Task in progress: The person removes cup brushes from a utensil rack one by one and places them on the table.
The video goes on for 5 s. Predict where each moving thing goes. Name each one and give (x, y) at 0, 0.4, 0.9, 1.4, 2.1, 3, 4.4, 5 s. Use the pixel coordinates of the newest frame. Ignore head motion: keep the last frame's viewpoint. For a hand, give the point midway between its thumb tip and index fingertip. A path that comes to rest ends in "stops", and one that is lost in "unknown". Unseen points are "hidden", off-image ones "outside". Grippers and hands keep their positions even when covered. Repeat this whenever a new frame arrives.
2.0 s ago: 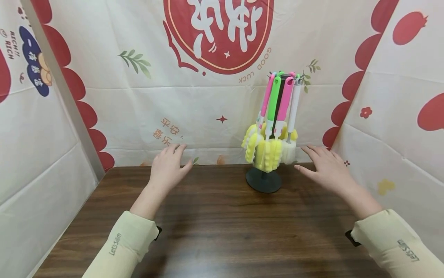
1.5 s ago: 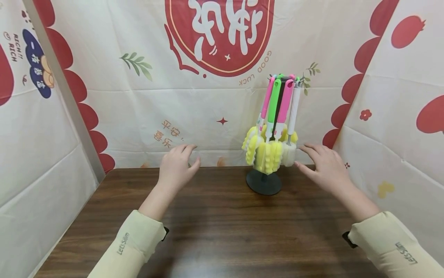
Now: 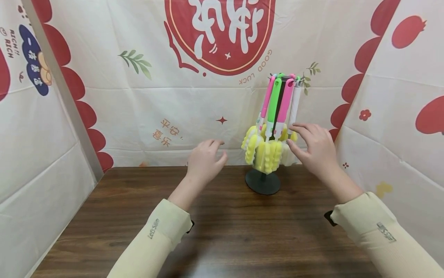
left hand: (231, 148) (237, 148) (241, 145) (247, 143) (252, 144) (256, 144) (266, 156) (272, 156)
right hand: (297, 135) (292, 122) (293, 106) (293, 93) (291, 85) (287, 77) (290, 79) (290, 78)

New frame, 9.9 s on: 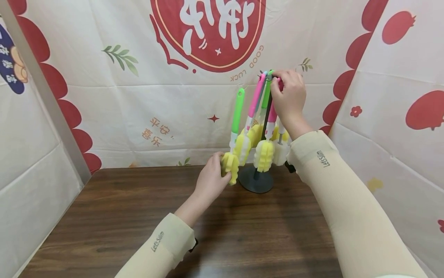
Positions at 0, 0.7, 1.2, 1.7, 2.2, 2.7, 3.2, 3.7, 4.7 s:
green-handled sponge cup brush: (234, 136) (219, 136) (214, 142) (204, 147) (189, 151) (176, 152) (163, 156) (155, 162) (133, 167)
left hand: (233, 164) (218, 165) (211, 167) (199, 170) (185, 174) (172, 178) (160, 181) (151, 187) (131, 193)

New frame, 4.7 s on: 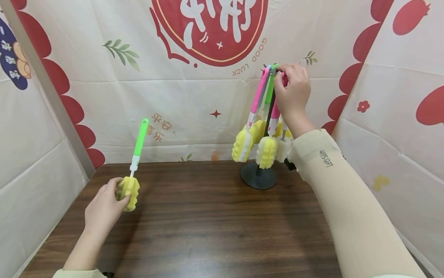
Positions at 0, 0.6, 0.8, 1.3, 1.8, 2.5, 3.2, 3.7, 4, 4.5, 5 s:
green-handled sponge cup brush: (135, 164) (120, 167) (118, 168) (115, 170) (111, 173) (104, 179) (99, 185) (99, 189) (98, 193) (97, 202) (96, 203)
left hand: (133, 189) (119, 192) (116, 192) (112, 193) (107, 195) (99, 197) (96, 200) (96, 203) (96, 206) (94, 213) (94, 215)

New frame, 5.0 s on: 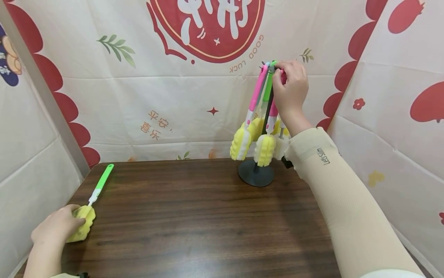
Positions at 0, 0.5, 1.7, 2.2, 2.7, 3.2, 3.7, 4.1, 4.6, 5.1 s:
left hand: (89, 213) (89, 213) (92, 196) (111, 179) (137, 165) (157, 151) (190, 152) (210, 149) (226, 146) (233, 145)

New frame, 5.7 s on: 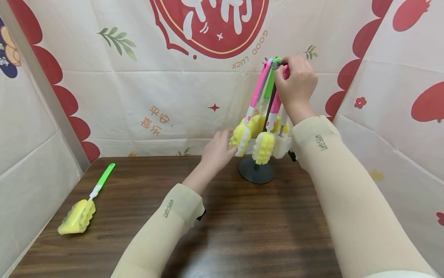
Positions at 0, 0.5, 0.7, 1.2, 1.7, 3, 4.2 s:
pink-handled sponge cup brush: (250, 109) (250, 109) (251, 109) (251, 109) (250, 109) (244, 105) (216, 118)
left hand: (241, 139) (244, 136) (246, 136) (247, 140) (246, 140) (241, 137) (217, 146)

